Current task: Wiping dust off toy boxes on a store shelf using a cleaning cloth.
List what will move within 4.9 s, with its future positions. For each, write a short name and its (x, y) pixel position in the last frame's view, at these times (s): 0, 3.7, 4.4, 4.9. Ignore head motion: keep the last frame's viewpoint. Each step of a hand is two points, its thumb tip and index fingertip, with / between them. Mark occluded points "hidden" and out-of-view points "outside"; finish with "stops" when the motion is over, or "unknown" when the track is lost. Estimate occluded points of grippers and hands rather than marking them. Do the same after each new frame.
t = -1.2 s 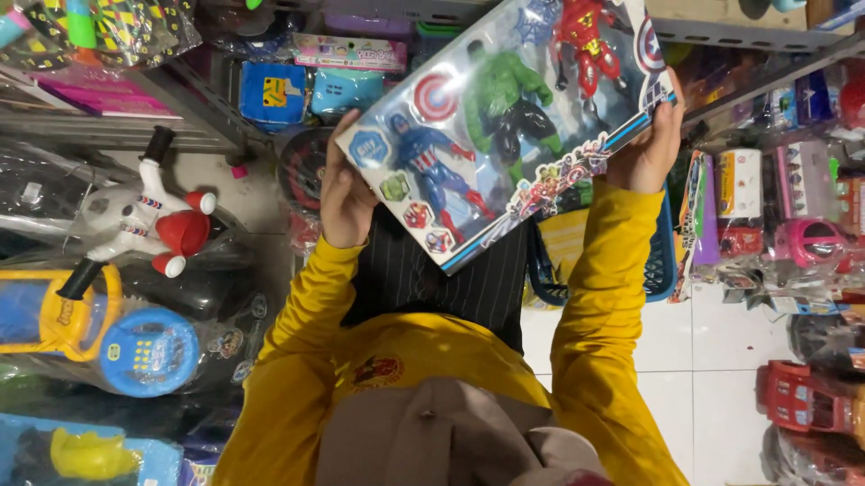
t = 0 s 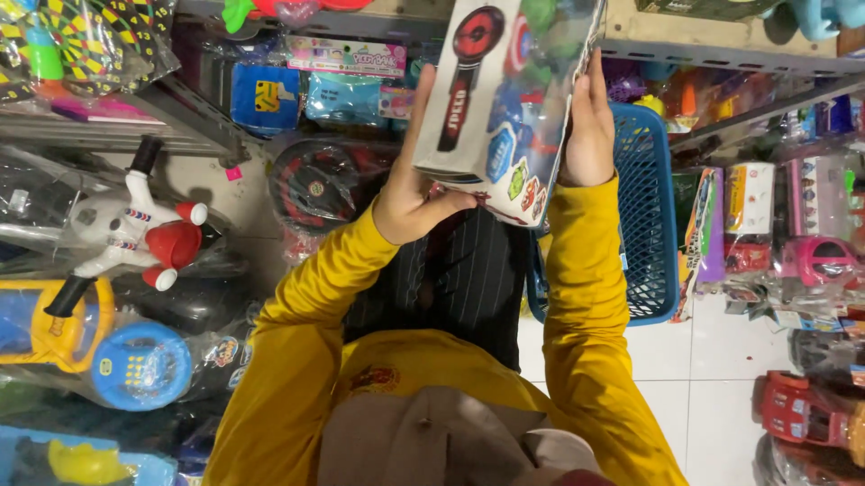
superhero action figure box: hidden (624, 106) (624, 179) (610, 197)
yellow cleaning cloth: (559, 259) (559, 259) (624, 206) (647, 259)

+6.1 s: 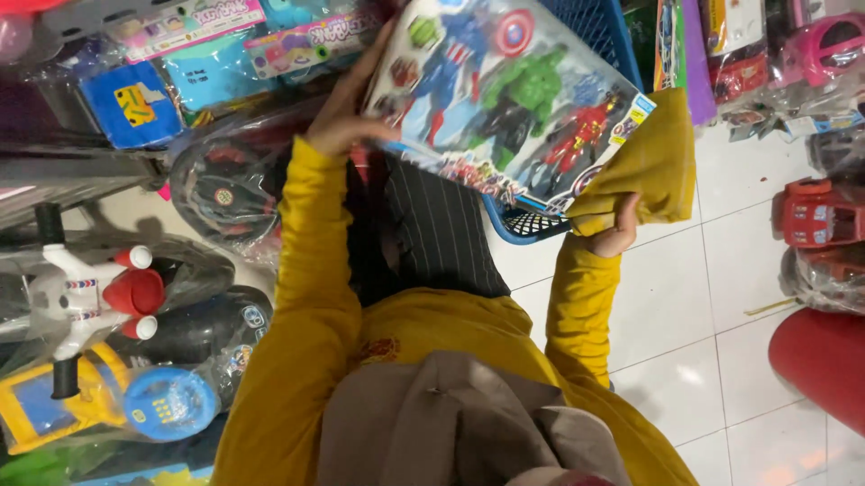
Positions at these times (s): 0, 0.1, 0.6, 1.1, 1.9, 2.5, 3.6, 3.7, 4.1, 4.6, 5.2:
superhero action figure box: (507, 105) (465, 121) (353, 205) (353, 256) (320, 245) (315, 254) (319, 259) (330, 264) (310, 261) (364, 240) (339, 235)
yellow cleaning cloth: (643, 165) (627, 162) (549, 172) (542, 148) (519, 176) (520, 172) (509, 165) (516, 148) (515, 171) (580, 130) (472, 199)
left hand: (398, 137)/(392, 23) (348, 182)/(335, 71) (218, 289)/(182, 190) (209, 350)/(178, 250) (190, 358)/(154, 265) (192, 361)/(148, 264) (185, 360)/(152, 263) (189, 365)/(157, 267) (187, 364)/(137, 270) (199, 329)/(175, 241) (287, 325)/(254, 225)
right hand: (638, 195)/(618, 166) (620, 197)/(603, 168) (553, 231)/(546, 198) (542, 236)/(527, 198) (519, 236)/(507, 207) (515, 238)/(501, 198) (509, 227)/(495, 196) (517, 219)/(495, 192) (511, 238)/(501, 192) (560, 184)/(572, 119) (468, 239)/(477, 183)

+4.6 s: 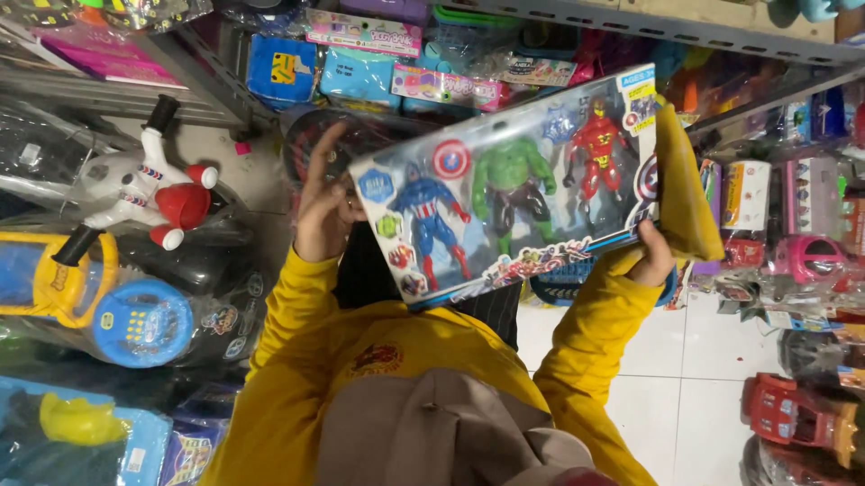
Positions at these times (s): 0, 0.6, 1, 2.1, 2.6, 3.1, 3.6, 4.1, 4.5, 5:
superhero action figure box: (511, 186) (487, 178) (496, 178) (486, 172) (481, 209) (490, 200) (480, 160) (485, 195) (469, 128) (475, 209)
yellow cleaning cloth: (684, 186) (573, 212) (574, 208) (564, 205) (602, 190) (616, 184) (552, 197) (593, 185) (544, 213) (609, 229)
left hand: (347, 199)/(347, 137) (408, 231)/(421, 148) (406, 232)/(424, 144) (392, 233)/(412, 147) (396, 251)/(424, 167) (397, 239)/(424, 156) (395, 226)/(409, 138) (398, 243)/(422, 159) (400, 207)/(381, 113) (336, 177)/(377, 130)
right hand: (648, 225)/(672, 184) (556, 243)/(576, 207) (544, 251)/(590, 204) (519, 248)/(591, 183) (539, 232)/(613, 169) (544, 226)/(625, 167) (510, 241)/(575, 173) (534, 221)/(607, 160) (504, 259)/(553, 199) (594, 278)/(608, 222)

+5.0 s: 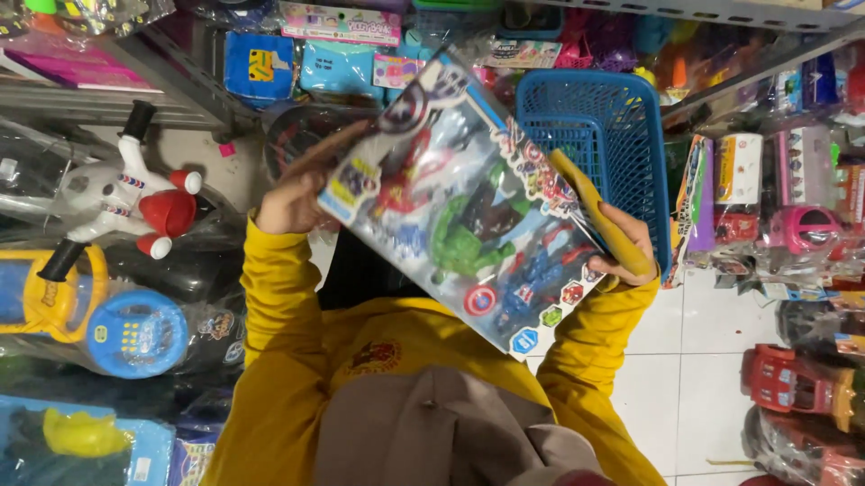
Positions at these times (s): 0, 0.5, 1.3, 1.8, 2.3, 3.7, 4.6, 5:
superhero action figure box: (462, 205) (450, 222) (451, 221) (443, 203) (444, 247) (437, 224) (504, 211) (506, 214)
yellow cleaning cloth: (600, 216) (600, 170) (607, 187) (596, 223) (594, 200) (582, 191) (658, 117) (653, 152)
left hand: (315, 184)/(356, 132) (332, 219)/(332, 119) (324, 235)/(322, 131) (314, 218)/(306, 123) (321, 237)/(323, 142) (313, 232)/(306, 143) (427, 253)/(435, 156) (422, 250)/(437, 161)
right hand: (588, 267)/(598, 208) (577, 224)/(617, 166) (577, 244)/(630, 196) (573, 254)/(607, 207) (582, 251)/(594, 224) (559, 249)/(600, 193) (623, 166)/(652, 140) (595, 201)/(613, 172)

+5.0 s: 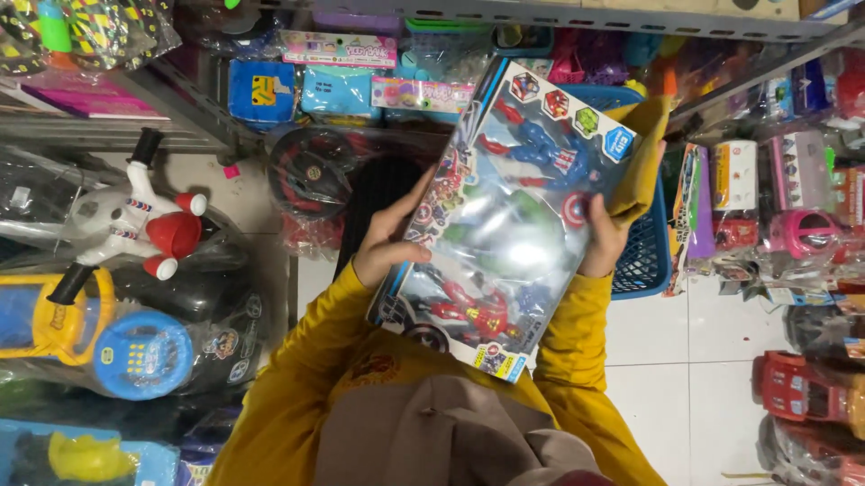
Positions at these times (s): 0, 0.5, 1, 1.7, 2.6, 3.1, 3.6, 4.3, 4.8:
superhero action figure box: (500, 219) (479, 194) (469, 168) (476, 172) (463, 148) (477, 155) (439, 190) (478, 199) (464, 177)
yellow cleaning cloth: (641, 155) (576, 193) (553, 215) (564, 203) (544, 230) (604, 197) (600, 182) (620, 217) (594, 221)
left hand: (418, 255)/(430, 169) (396, 236)/(401, 150) (393, 228)/(392, 138) (400, 234)/(401, 144) (397, 209)/(375, 119) (421, 232)/(394, 157) (332, 196)/(334, 135) (350, 232)/(341, 156) (334, 223)/(319, 155)
right hand: (586, 204)/(603, 176) (537, 227)/(595, 173) (521, 249)/(572, 187) (537, 235)/(574, 190) (509, 260)/(549, 202) (592, 239)/(606, 211) (598, 224)/(606, 204) (584, 253)/(626, 218) (569, 252)/(611, 207)

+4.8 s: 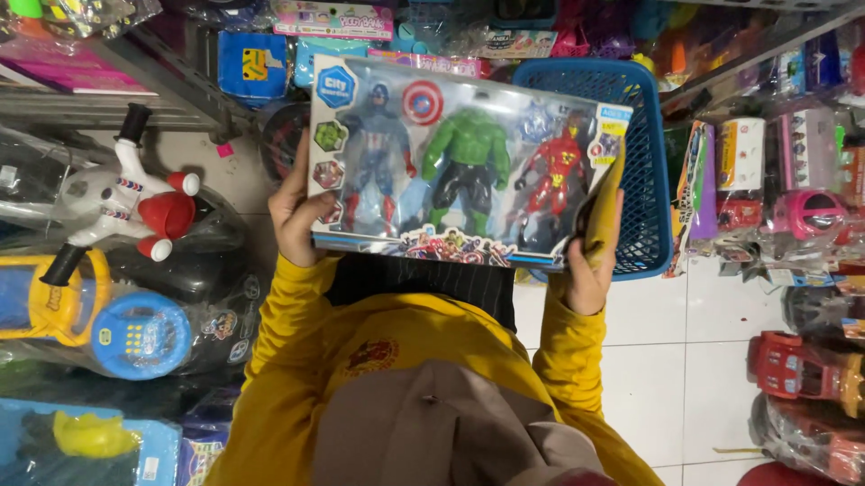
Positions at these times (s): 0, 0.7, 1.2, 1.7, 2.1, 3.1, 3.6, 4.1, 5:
superhero action figure box: (468, 162) (474, 184) (512, 182) (589, 246) (602, 229) (496, 143) (528, 183) (532, 188) (470, 170)
yellow cleaning cloth: (603, 209) (617, 183) (609, 198) (490, 204) (488, 245) (677, 190) (539, 151) (523, 117) (586, 154)
left hand: (331, 208)/(316, 137) (339, 216)/(331, 144) (394, 245)/(381, 141) (486, 164)/(503, 102) (464, 162)/(493, 110) (377, 186)/(351, 116) (414, 230)/(396, 149) (421, 238)/(407, 158) (375, 230)/(341, 146)
right hand: (576, 242)/(622, 195) (583, 234)/(635, 194) (599, 199)/(577, 171) (628, 218)/(607, 191) (662, 230)/(640, 200) (684, 222)/(724, 194) (492, 211)/(475, 162) (468, 193)/(452, 129) (523, 211)/(536, 161)

